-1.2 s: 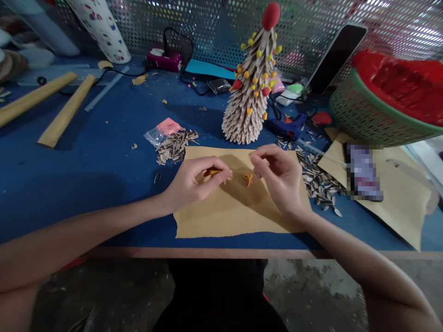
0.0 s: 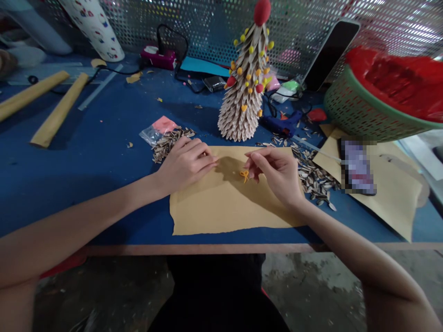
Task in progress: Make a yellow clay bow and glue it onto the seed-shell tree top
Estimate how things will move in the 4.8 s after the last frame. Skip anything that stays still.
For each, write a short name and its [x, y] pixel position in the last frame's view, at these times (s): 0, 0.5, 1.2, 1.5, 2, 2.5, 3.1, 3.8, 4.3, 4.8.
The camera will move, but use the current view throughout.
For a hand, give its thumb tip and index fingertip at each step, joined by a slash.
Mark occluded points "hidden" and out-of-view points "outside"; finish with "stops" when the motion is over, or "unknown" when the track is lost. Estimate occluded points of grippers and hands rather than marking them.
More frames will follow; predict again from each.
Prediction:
yellow clay bow: [244, 174] [244, 174] [247, 173] [252, 170] [252, 174] [253, 178] [251, 177] [250, 183] [256, 180] [260, 182]
left hand: [217, 164]/[216, 163] [220, 171]/[223, 161] [224, 178]/[229, 158] [230, 178]/[235, 168] [230, 173]/[234, 170] [245, 177]/[245, 173] [248, 181]/[256, 175] [250, 181]/[248, 181] [254, 177]/[257, 175] [257, 182]/[264, 170]
right hand: [251, 152]/[249, 160] [254, 161]/[255, 170] [249, 171]/[248, 175] [254, 163]/[245, 171] [254, 165]/[252, 172] [272, 164]/[270, 169] [273, 169]/[271, 170] [264, 174]/[265, 173] [261, 176]/[259, 177] [260, 176]/[259, 184]

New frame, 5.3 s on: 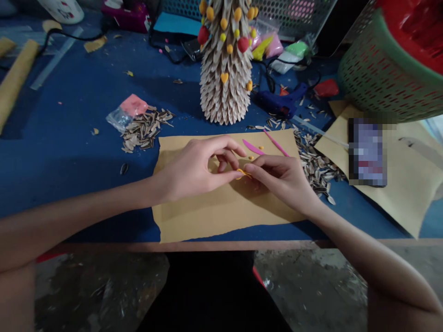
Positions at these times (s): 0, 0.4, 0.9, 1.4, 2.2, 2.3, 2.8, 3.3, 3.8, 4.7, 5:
right hand: [241, 167]/[248, 182] [250, 158]/[249, 181] [239, 171]/[243, 180] [243, 165]/[247, 181] [243, 167]/[246, 177] [244, 166]/[246, 177] [242, 168]/[247, 178] [246, 163]/[250, 178] [244, 167]/[247, 179] [242, 168]/[245, 176] [246, 166]/[248, 178]

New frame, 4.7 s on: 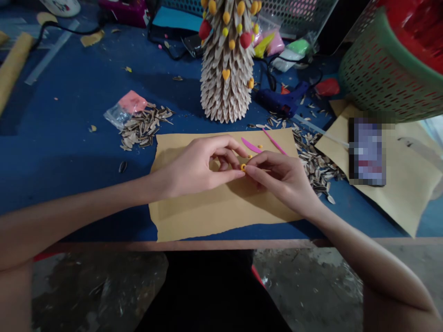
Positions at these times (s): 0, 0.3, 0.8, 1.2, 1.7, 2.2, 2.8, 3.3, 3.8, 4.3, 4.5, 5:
left hand: [245, 172]/[249, 159] [245, 173]/[249, 159] [245, 174]/[248, 161] [244, 170]/[249, 157] [245, 170]/[249, 158] [246, 170]/[250, 157] [246, 169]/[248, 154] [247, 160]/[245, 161] [248, 158]/[249, 165] [247, 163]/[249, 163] [246, 158]/[250, 160] [244, 162]/[245, 157]
right hand: [243, 167]/[246, 175] [247, 165]/[249, 176] [244, 167]/[246, 173] [249, 162]/[251, 176] [247, 163]/[249, 173] [250, 163]/[250, 167] [250, 162]/[250, 165] [251, 161]/[251, 165] [247, 166]/[247, 172] [246, 168]/[245, 173] [245, 167]/[246, 173] [253, 164]/[248, 163]

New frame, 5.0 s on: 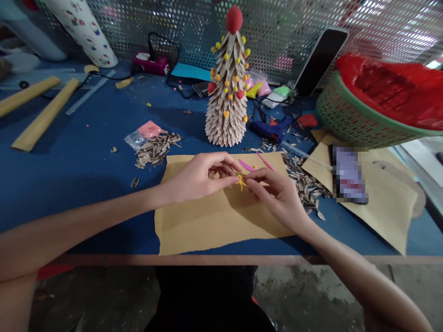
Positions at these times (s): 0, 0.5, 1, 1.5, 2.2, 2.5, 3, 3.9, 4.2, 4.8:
yellow clay bow: [240, 182] [231, 194] [226, 185] stops
left hand: [240, 180]/[241, 175] [233, 190]/[234, 189] [230, 175]/[230, 179] [227, 195]/[220, 189] [222, 188]/[222, 191] [220, 191]/[220, 193] [219, 195]/[226, 187] [218, 193]/[225, 185] [217, 193]/[223, 186] [216, 192]/[221, 186]
right hand: [248, 181]/[245, 181] [255, 179]/[250, 179] [252, 183]/[248, 186] [236, 195]/[235, 193] [235, 190]/[230, 192] [236, 192]/[230, 192] [238, 193]/[232, 193] [241, 190]/[235, 183] [241, 192]/[232, 183] [240, 192]/[230, 183]

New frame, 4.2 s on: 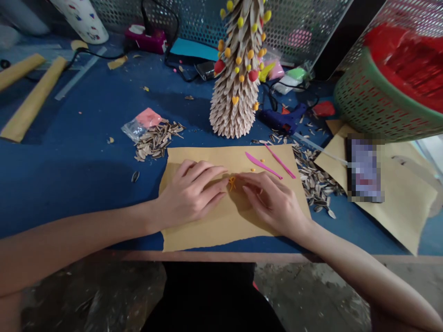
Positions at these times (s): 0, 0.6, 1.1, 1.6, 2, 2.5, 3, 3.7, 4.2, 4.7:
left hand: [223, 189]/[229, 181] [222, 188]/[226, 182] [222, 189]/[228, 179] [224, 190]/[229, 178] [223, 190]/[228, 181] [225, 191]/[228, 181] [226, 192]/[227, 181] [226, 197]/[226, 182] [227, 204]/[228, 181] [229, 206]/[229, 180]
right hand: [248, 188]/[239, 179] [247, 189]/[238, 179] [243, 193]/[237, 179] [242, 197]/[233, 185] [239, 200]/[232, 189] stops

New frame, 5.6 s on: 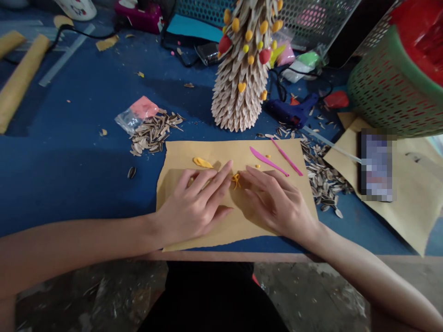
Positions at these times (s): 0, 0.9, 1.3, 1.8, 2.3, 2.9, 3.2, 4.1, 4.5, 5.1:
left hand: [230, 203]/[233, 178] [232, 204]/[233, 185] [231, 204]/[234, 184] [231, 203]/[234, 183] [229, 201]/[234, 183] [228, 202]/[235, 189] stops
right hand: [251, 192]/[244, 171] [247, 195]/[243, 170] [247, 195]/[245, 170] [246, 194]/[244, 168] [276, 158]/[267, 155] [270, 158]/[264, 157] [271, 158]/[265, 156] [244, 181]/[235, 184] stops

